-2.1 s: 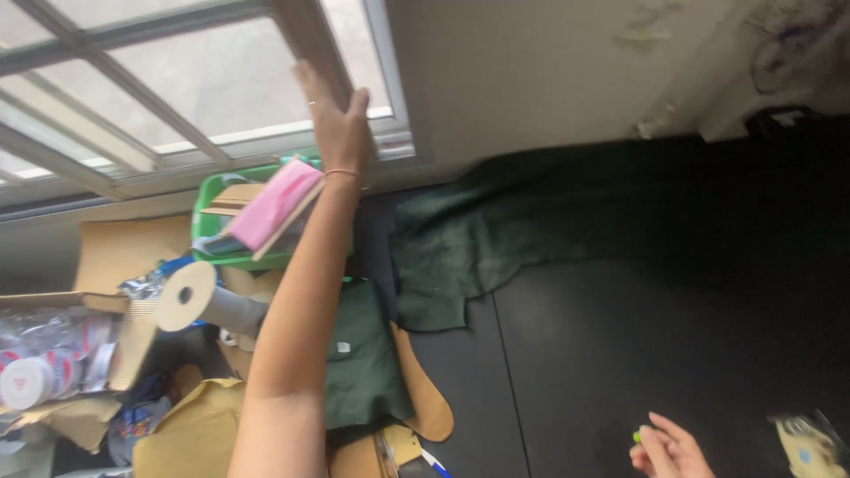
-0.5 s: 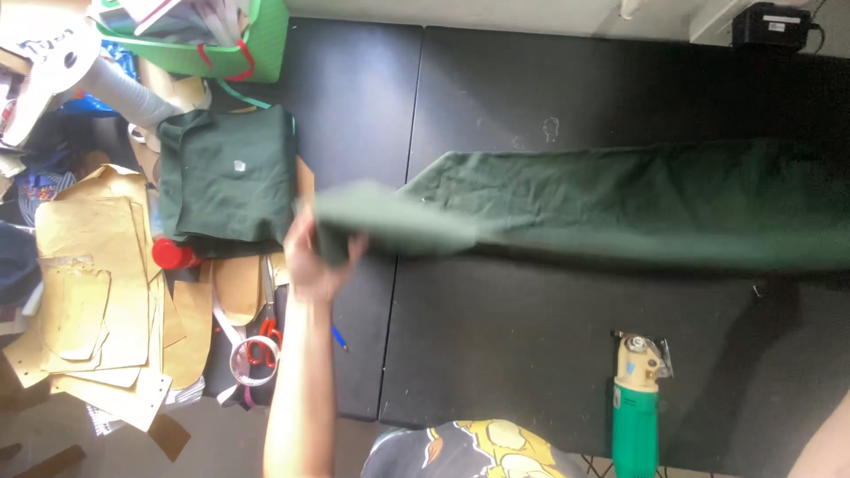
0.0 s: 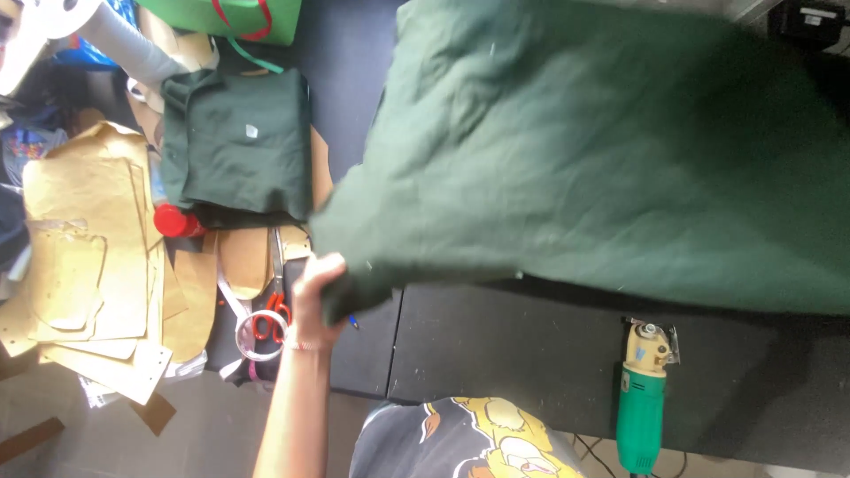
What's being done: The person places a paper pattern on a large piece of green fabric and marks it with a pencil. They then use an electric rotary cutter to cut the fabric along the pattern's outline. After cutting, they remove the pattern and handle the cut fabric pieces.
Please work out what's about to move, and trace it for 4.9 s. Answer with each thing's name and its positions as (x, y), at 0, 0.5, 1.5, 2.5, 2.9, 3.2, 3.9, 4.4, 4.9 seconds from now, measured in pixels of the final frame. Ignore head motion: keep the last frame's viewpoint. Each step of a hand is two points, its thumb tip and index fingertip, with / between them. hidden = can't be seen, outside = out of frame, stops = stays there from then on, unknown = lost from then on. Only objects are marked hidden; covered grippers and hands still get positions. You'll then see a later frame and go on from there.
large green fabric piece: (611, 159) (599, 229) (565, 214) stops
green electric rotary cutter: (643, 396) (643, 396) (651, 408) (780, 434) hidden hidden hidden hidden hidden
stack of large paper patterns: (90, 246) (90, 246) (90, 246) (90, 246) (90, 246) (90, 246) (90, 246) (90, 246) (28, 257)
rounded pocket paper pattern: (64, 276) (64, 276) (64, 276) (64, 276) (64, 276) (64, 276) (64, 276) (64, 276) (24, 271)
left hand: (333, 266)/(331, 260) (368, 361)/(350, 353) (400, 319)/(399, 304) (360, 368)/(357, 362) (313, 370)/(310, 365) (217, 359)/(212, 360) (117, 368)/(103, 354) (138, 357)/(126, 352) (41, 356)/(12, 338)

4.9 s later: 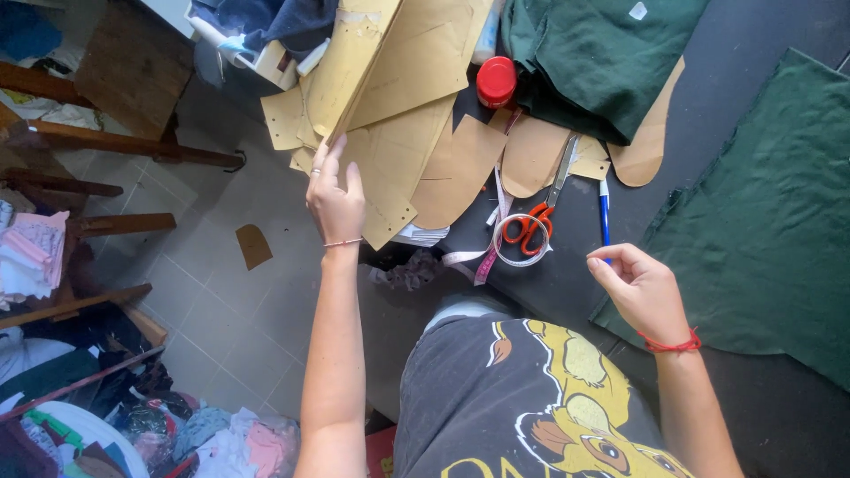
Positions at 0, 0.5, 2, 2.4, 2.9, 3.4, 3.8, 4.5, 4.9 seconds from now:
long paper pattern strip with two holes: (414, 73) (392, 82) (771, 194) (759, 177) (754, 171) (758, 162) (757, 165) (743, 180) (743, 180)
stack of large paper patterns: (356, 60) (341, 53) (400, 64) (398, 72) (404, 85) stops
rounded pocket paper pattern: (335, 73) hidden (349, 89) stops
left hand: (350, 167)/(343, 138) (284, 134)/(308, 108) (380, 189)/(391, 167) (388, 204)/(390, 183) (464, 215)/(489, 222) (672, 256)/(681, 261) (658, 258)/(677, 261) (614, 273)/(618, 266) (474, 201)/(463, 179)
right hand: (593, 262)/(588, 255) (413, 137)/(412, 107) (828, 181)/(833, 181) (806, 152)/(808, 153) (800, 149)/(806, 149) (799, 147)/(806, 147) (796, 152)/(818, 148) (691, 280)/(694, 275) (676, 269)/(673, 267)

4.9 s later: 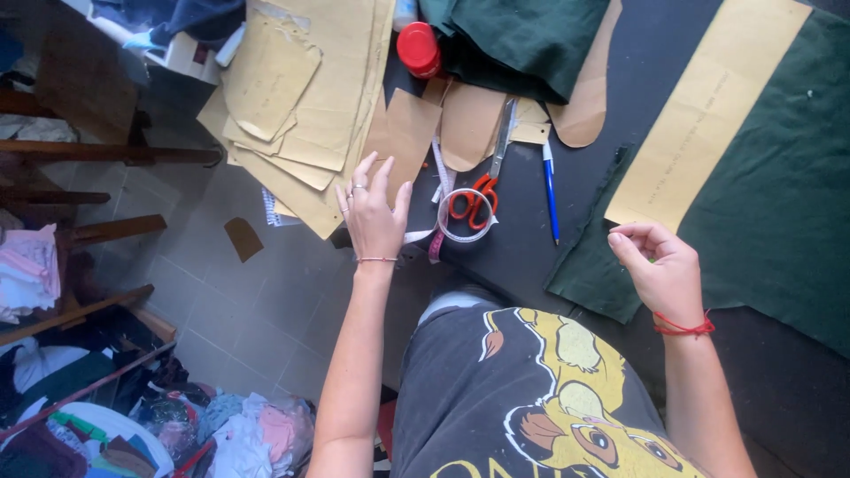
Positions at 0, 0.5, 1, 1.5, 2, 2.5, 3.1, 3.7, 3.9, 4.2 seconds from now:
small curved paper pattern: hidden hidden hidden hidden hidden hidden (230, 127) (230, 127) (250, 109) (255, 106)
long paper pattern strip with three holes: (290, 186) (290, 186) (290, 186) (290, 186) (290, 186) (281, 152) (337, 128) (397, 204) stops
stack of large paper patterns: (325, 80) (325, 80) (325, 80) (325, 80) (306, 82) (339, 44) (333, 53) (323, 48) (297, 34) (302, 23)
rounded pocket paper pattern: (270, 77) (271, 79) (269, 91) (371, 122) (388, 126) stops
left hand: (406, 184)/(392, 162) (327, 140)/(293, 127) (255, 126)/(218, 125) (379, 181)/(358, 165) (288, 159)/(283, 156) (292, 208)/(274, 204) (336, 218)/(323, 206) (317, 177)/(322, 173) (306, 140)/(260, 123) (303, 145)/(277, 137)
right hand: (614, 237)/(613, 235) (591, 239)/(591, 237) (582, 235)/(582, 232) (558, 230)/(558, 227) (365, 199)/(368, 166) (370, 120)/(356, 104) (359, 123)/(345, 105) (368, 130)/(355, 118) (349, 142)/(335, 126) (356, 154)/(339, 131)

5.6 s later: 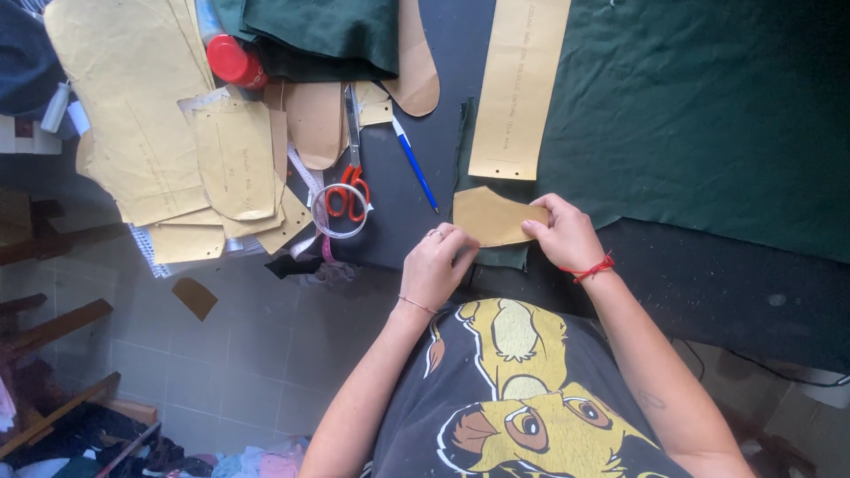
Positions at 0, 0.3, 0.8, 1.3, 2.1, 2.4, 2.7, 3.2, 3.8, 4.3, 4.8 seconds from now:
small curved paper pattern: (497, 216) (502, 213) (504, 210) (503, 210) (491, 222) (517, 222) (514, 207) (505, 209) stops
left hand: (476, 251)/(471, 248) (460, 243)/(463, 231) (460, 239)/(461, 217) (459, 240)/(462, 219) (489, 242)/(471, 228) (489, 240)/(472, 224) (465, 227)/(459, 208) (455, 231)/(457, 211) (443, 233)/(446, 218) (454, 230)/(456, 213) (452, 229)/(466, 218)
right hand: (528, 223)/(528, 207) (533, 227)/(537, 211) (546, 222)/(543, 206) (544, 223)/(543, 205) (537, 216)/(530, 212) (550, 222)/(553, 205) (549, 204)/(554, 190) (541, 204)/(546, 193) (539, 207)/(546, 193) stops

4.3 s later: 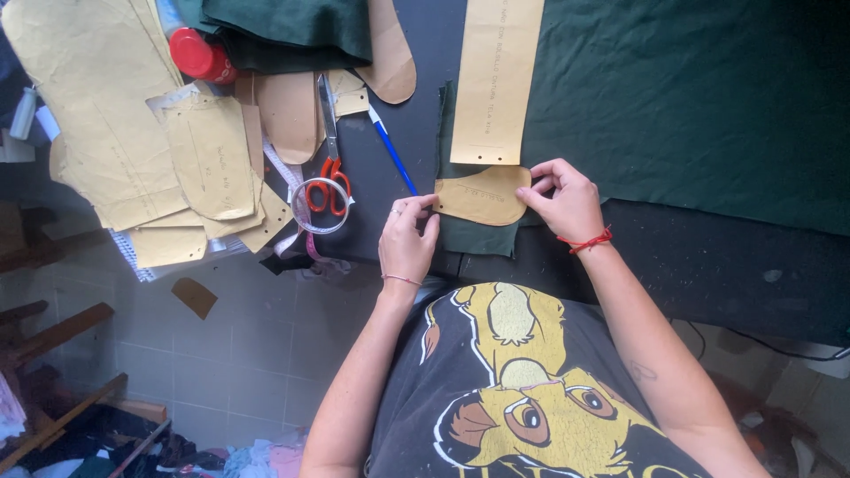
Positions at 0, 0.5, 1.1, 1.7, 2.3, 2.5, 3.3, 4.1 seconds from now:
small curved paper pattern: (483, 195) (481, 197) (483, 194) (483, 195) (479, 195) (475, 200) (521, 222) (443, 214)
left hand: (434, 217)/(435, 199) (433, 216)/(447, 205) (489, 219)/(506, 201) (489, 222)/(509, 203) (483, 227)/(510, 205) (483, 234)/(506, 209) (472, 239)/(486, 232) (424, 230)/(435, 201)
right hand: (523, 193)/(530, 176) (523, 195)/(529, 177) (521, 192)/(530, 175) (546, 195)/(552, 181) (523, 186)/(529, 172) (517, 188)/(525, 176) (573, 209)/(575, 199) (522, 190)/(530, 185)

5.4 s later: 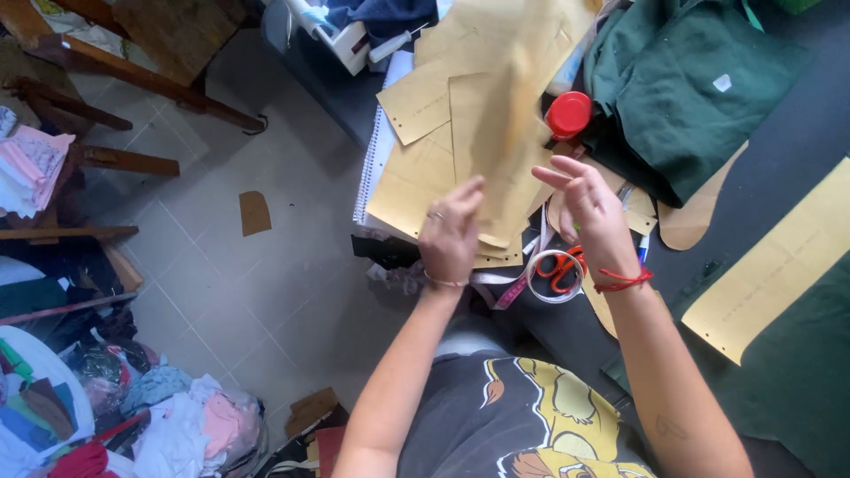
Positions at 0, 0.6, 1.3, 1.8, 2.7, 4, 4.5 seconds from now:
long paper pattern strip with two holes: (777, 259) (777, 259) (777, 259) (777, 259) (801, 267) outside outside
long paper pattern strip with three holes: (471, 146) (471, 146) (471, 146) (436, 129) (641, 108) outside (799, 263)
short rectangular paper pattern: (418, 104) (418, 104) (418, 104) (449, 86) (785, 28) outside (798, 258)
stack of large paper patterns: (518, 119) (587, 184) (608, 202) (607, 195) (534, 202) stops
rounded pocket paper pattern: hidden (602, 225) (626, 244) (604, 240) (513, 216) stops
left hand: (478, 201)/(484, 198) (455, 164)/(441, 147) (482, 170)/(462, 133) (409, 117)/(393, 111) (482, 142)/(473, 144) (670, 220)/(656, 213) (691, 280)/(662, 255)
right hand: (578, 174)/(555, 160) (615, 233)/(619, 245) (637, 262)/(634, 286) (618, 255)/(652, 297) (722, 312)/(801, 328) (799, 305)/(833, 290) (811, 314)/outside

